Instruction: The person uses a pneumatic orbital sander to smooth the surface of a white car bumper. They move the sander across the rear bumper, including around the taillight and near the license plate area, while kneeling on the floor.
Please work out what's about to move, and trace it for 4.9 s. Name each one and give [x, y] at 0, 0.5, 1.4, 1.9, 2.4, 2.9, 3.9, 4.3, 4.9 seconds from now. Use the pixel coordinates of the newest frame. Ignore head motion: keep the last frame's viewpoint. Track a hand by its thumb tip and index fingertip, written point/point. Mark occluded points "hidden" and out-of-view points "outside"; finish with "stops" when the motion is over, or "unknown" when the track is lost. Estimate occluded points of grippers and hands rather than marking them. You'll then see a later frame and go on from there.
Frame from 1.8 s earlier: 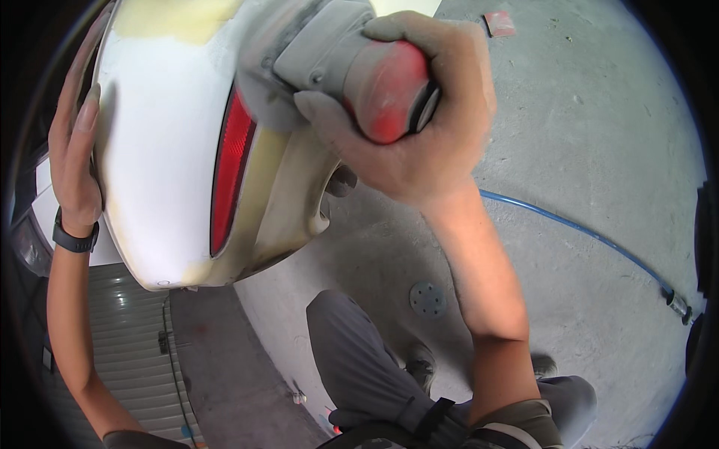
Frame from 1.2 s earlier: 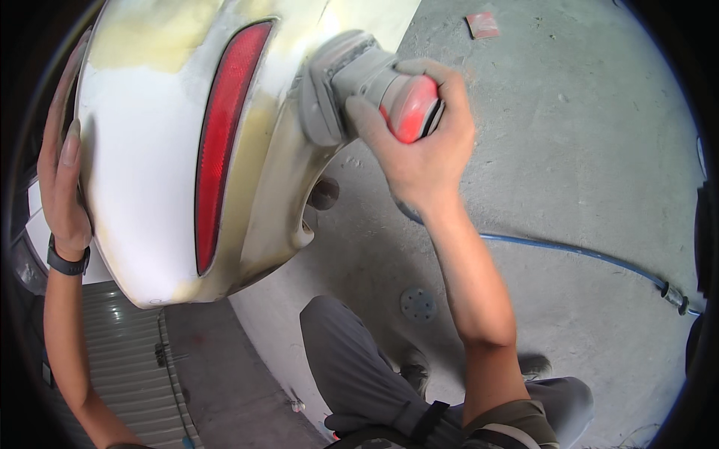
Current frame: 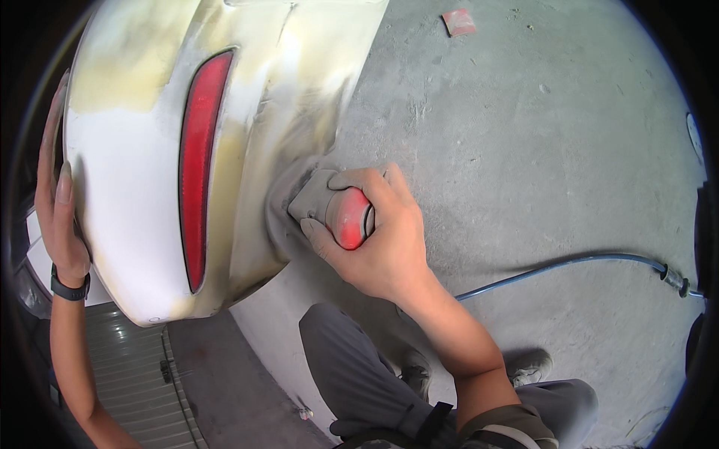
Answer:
grey and red pneumatic orbital sander: [324, 207] [334, 189] [302, 231] [307, 234] [303, 241] [313, 229] [272, 284] [272, 278] [257, 290]
left hand: [70, 181]/[60, 112] [67, 184]/[57, 117] [67, 188]/[56, 122] [60, 195]/[47, 137] [81, 192]/[81, 159] [330, 290]/[366, 251] [316, 318]/[287, 283] [314, 314]/[291, 277] [319, 313]/[302, 272]
right hand: [320, 212]/[342, 173] [335, 194]/[359, 167] [306, 262]/[298, 238] [315, 268]/[296, 243] [320, 272]/[293, 259] [336, 252]/[306, 242] [267, 303]/[286, 281] [266, 313]/[285, 278] [268, 313]/[260, 298]

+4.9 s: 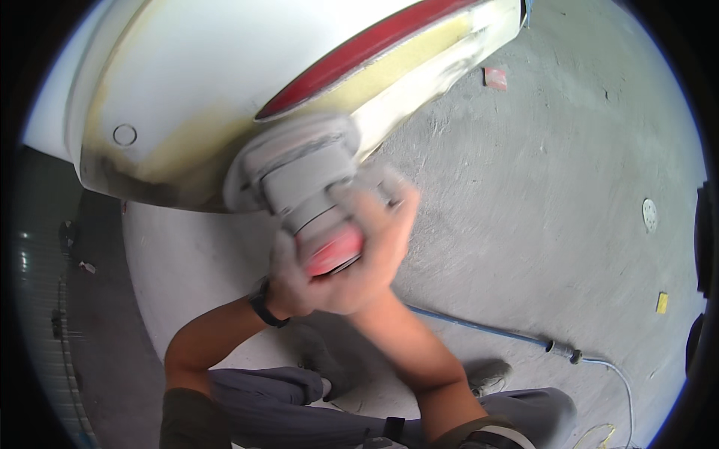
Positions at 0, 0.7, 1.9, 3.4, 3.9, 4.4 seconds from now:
grey and red pneumatic orbital sander: [303, 191] [273, 212] [339, 162] [344, 175] [218, 261] [313, 231]
left hand: [324, 270]/[318, 214] [294, 339]/[299, 259] [366, 264]/[382, 236] [373, 272]/[380, 252] [282, 306]/[289, 282] [314, 300]/[312, 268]
right hand: [285, 239]/[324, 195] [259, 265]/[253, 231] [305, 213]/[355, 154] [312, 226]/[363, 172] [225, 295]/[214, 281] [285, 250]/[344, 228]

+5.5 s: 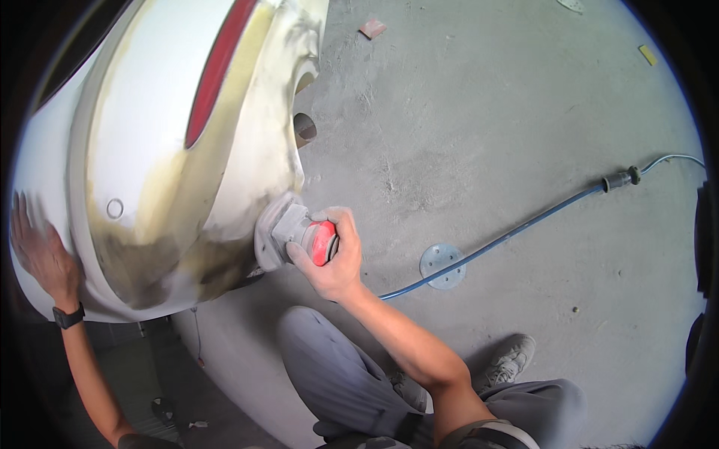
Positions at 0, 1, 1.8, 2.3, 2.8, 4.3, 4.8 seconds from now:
grey and red pneumatic orbital sander: [294, 233] [281, 206] [281, 232] [292, 226] [296, 229] [279, 204] [288, 194]
right hand: [292, 244]/[316, 215] [279, 227]/[304, 182] [278, 260]/[298, 219] [294, 256]/[311, 216] [292, 251]/[314, 217] [263, 219]/[299, 192] [265, 202]/[318, 176]

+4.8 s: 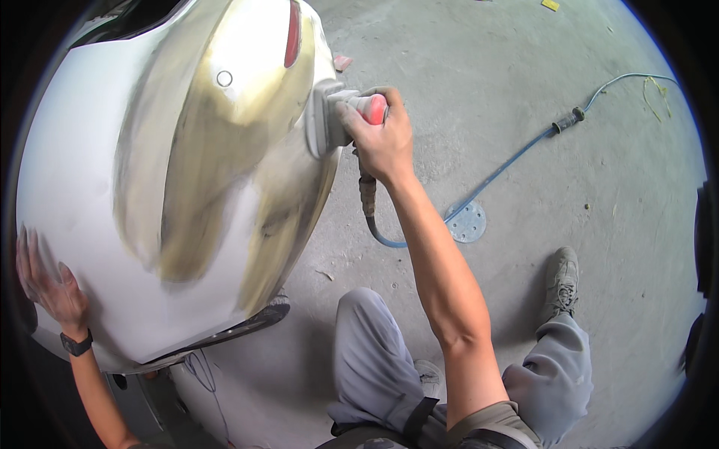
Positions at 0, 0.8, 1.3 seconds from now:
grey and red pneumatic orbital sander: [343, 116] [300, 173] [300, 165]
right hand: [328, 118]/[362, 103] [289, 195]/[323, 156] [291, 188]/[326, 149]

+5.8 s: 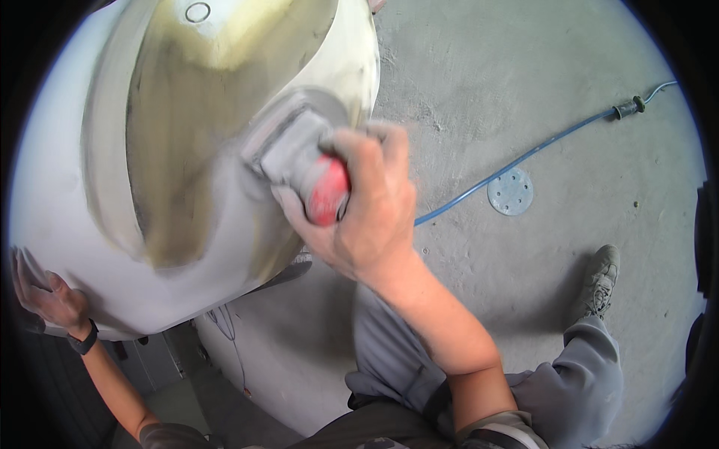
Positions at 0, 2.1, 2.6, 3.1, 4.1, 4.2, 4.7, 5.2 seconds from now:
grey and red pneumatic orbital sander: [298, 152] [358, 140] [301, 236] [320, 214] [355, 100] [316, 167] [370, 89] [362, 130]
right hand: [295, 194]/[326, 142] [341, 157]/[389, 123] [291, 255]/[310, 229] [301, 235]/[336, 203] [338, 126]/[389, 84] [320, 197]/[338, 158] [356, 108]/[399, 76] [351, 148]/[392, 114]

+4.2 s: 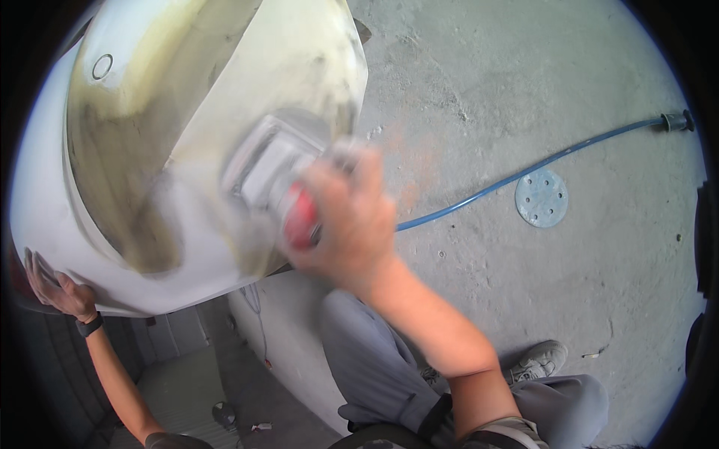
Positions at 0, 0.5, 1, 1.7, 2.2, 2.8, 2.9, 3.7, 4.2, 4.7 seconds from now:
grey and red pneumatic orbital sander: [279, 177] [343, 80] [339, 129] [334, 57] [351, 89] [323, 185] [335, 163] [325, 98] [342, 111] [371, 176]
right hand: [290, 207]/[295, 169] [327, 104]/[382, 60] [329, 150]/[377, 107] [320, 85]/[369, 38] [335, 114]/[381, 69] [320, 206]/[357, 155] [325, 196]/[361, 140] [315, 134]/[364, 86] [333, 138]/[378, 98] [362, 178]/[401, 162]

